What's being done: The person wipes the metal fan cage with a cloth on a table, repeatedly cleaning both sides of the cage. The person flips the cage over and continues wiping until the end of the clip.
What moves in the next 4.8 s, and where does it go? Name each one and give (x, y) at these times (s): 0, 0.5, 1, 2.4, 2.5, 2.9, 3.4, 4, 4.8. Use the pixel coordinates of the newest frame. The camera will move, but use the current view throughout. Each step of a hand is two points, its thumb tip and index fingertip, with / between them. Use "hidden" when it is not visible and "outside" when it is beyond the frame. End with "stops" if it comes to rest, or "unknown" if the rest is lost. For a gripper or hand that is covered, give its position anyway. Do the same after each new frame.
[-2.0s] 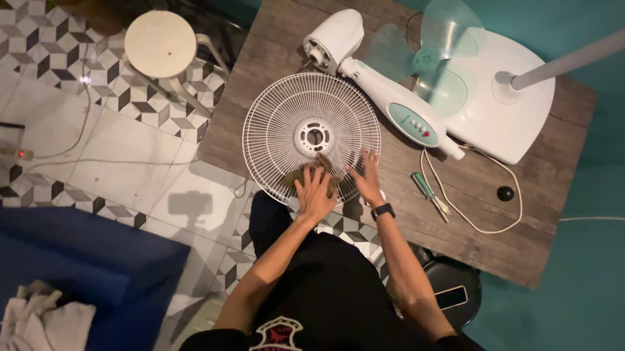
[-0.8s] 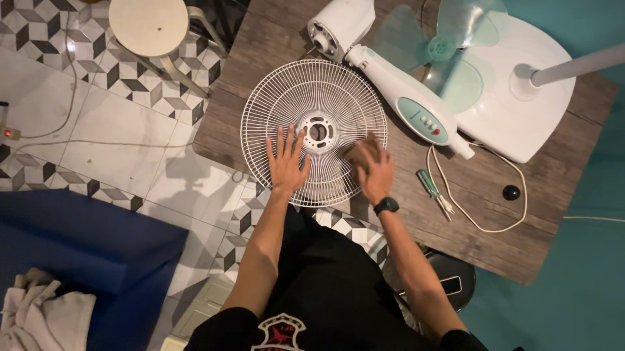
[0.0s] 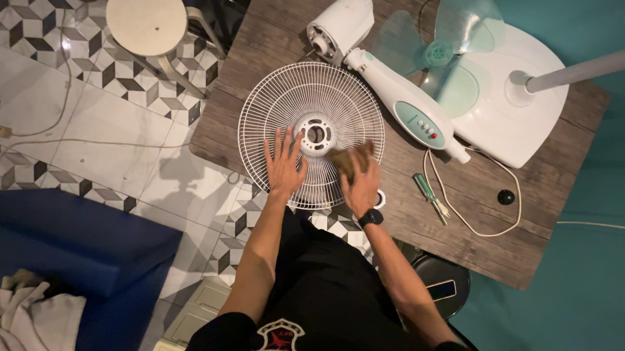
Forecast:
brown cloth: (350, 160) (340, 162) (353, 157) (372, 150) (363, 151) (354, 152) (371, 150) (345, 155) (373, 150)
right hand: (342, 172)/(353, 151) (336, 177)/(345, 154) (347, 171)/(360, 152) (367, 153)/(384, 139) (353, 159)/(370, 143) (345, 159)/(364, 140) (363, 155)/(386, 143) (339, 168)/(357, 149) (364, 154)/(387, 146)

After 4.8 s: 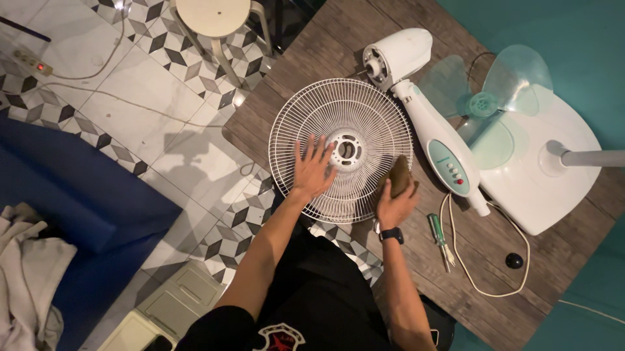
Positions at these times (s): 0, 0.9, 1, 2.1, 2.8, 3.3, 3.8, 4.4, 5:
brown cloth: (398, 176) (407, 178) (397, 177) (375, 157) (403, 136) (391, 141) (377, 134) (388, 126) (380, 134)
left hand: (336, 168)/(332, 138) (351, 181)/(349, 139) (351, 182)/(349, 137) (353, 177)/(352, 134) (353, 177)/(353, 135) (353, 178)/(353, 135) (353, 178)/(352, 135) (353, 178)/(352, 137) (358, 165)/(355, 133)
right hand: (389, 179)/(413, 176) (395, 180)/(418, 177) (384, 181)/(411, 176) (362, 176)/(372, 152) (388, 144)/(414, 128) (371, 154)/(398, 138) (366, 154)/(382, 133) (380, 144)/(394, 124) (383, 150)/(407, 134)

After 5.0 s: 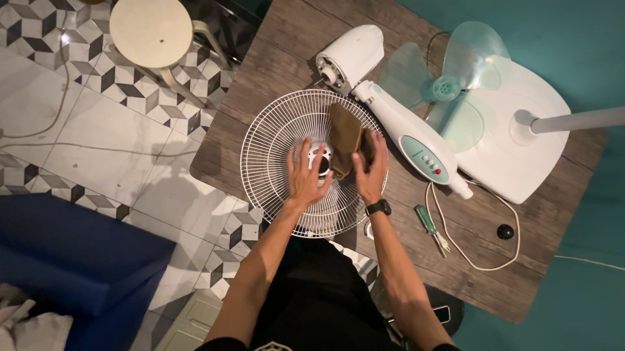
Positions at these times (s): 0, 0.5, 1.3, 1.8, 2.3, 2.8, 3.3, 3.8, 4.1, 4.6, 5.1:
brown cloth: (348, 138) (357, 127) (327, 103) (320, 103) (308, 104) (287, 106) (298, 113) (296, 118) (278, 106) (273, 117) (289, 147)
left hand: (333, 172)/(322, 141) (362, 164)/(366, 136) (327, 126)/(335, 102) (316, 122)/(322, 99) (301, 126)/(311, 107) (283, 127)/(292, 107) (307, 136)/(304, 123) (301, 147)/(303, 126) (290, 120)/(285, 104) (282, 129)/(277, 113) (292, 167)/(294, 145)
right hand: (354, 154)/(374, 133) (375, 167)/(388, 157) stops

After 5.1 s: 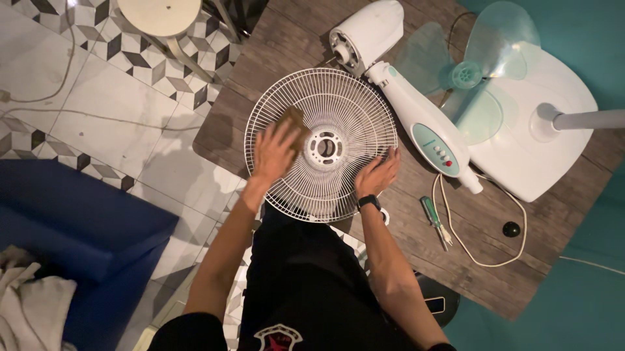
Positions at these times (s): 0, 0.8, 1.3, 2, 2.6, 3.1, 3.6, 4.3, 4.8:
brown cloth: (291, 130) (258, 137) (285, 150) (280, 140) (287, 142) (292, 166) (308, 177) (308, 178) (298, 164)
left hand: (293, 150)/(296, 128) (269, 142)/(258, 123) (293, 165)/(288, 149) (285, 162)/(284, 136) (285, 164)/(290, 139) (290, 191)/(296, 170) (307, 199)/(315, 180) (300, 203)/(313, 185) (301, 190)/(306, 168)
right hand: (378, 156)/(393, 147) (350, 162)/(373, 146) (340, 170)/(363, 150) (343, 172)/(373, 155) (349, 168)/(375, 155) stops

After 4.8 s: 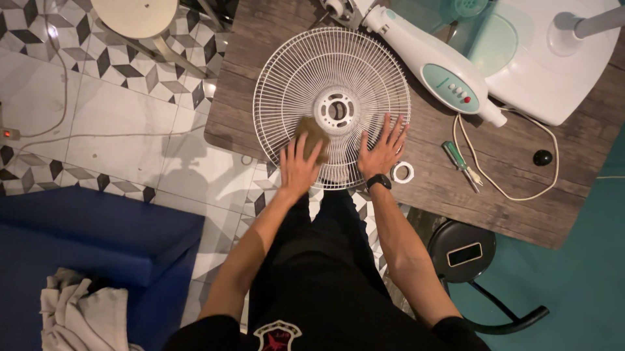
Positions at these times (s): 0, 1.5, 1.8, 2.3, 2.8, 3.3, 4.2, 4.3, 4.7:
brown cloth: (311, 138) (308, 137) (279, 137) (283, 127) (303, 139) (312, 147) (332, 154) (345, 156) (383, 147)
left hand: (320, 165)/(320, 141) (316, 164)/(313, 140) (287, 147)/(274, 129) (286, 147)/(284, 126) (305, 165)/(306, 141) (325, 169)/(320, 147) (337, 159)/(332, 141) (347, 151)/(347, 139) (320, 136)/(313, 108)
right hand: (364, 132)/(390, 113) (362, 132)/(387, 114) (362, 133)/(387, 114) (362, 132)/(387, 114) (361, 133)/(386, 114) (362, 133)/(386, 114) (350, 169)/(369, 133) (336, 184)/(359, 143) (374, 161)/(394, 141)

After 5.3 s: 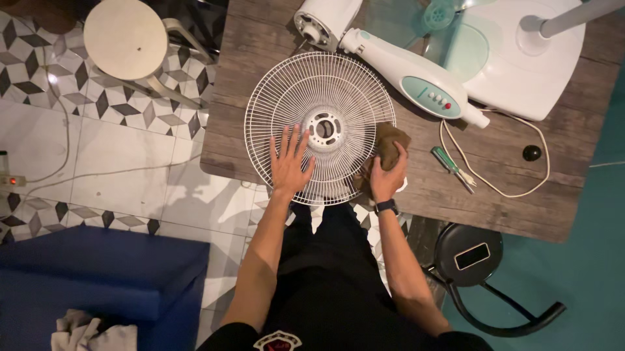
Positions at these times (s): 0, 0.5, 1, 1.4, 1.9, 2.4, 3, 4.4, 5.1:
brown cloth: (388, 148) (395, 149) (394, 136) (398, 132) (397, 123) (389, 113) (356, 132) (360, 150) (464, 158)
left hand: (312, 157)/(307, 130) (312, 157)/(306, 130) (312, 157)/(307, 129) (311, 157)/(306, 129) (311, 157)/(306, 129) (311, 157)/(306, 129) (311, 157)/(305, 129) (313, 150)/(302, 127) (340, 151)/(323, 129)
right hand: (377, 156)/(396, 142) (384, 150)/(405, 138) (381, 143)/(400, 126) (388, 135)/(409, 123) (384, 127)/(404, 116) (377, 120)/(396, 103) (355, 154)/(361, 133) (358, 168)/(368, 147) (456, 168)/(478, 157)

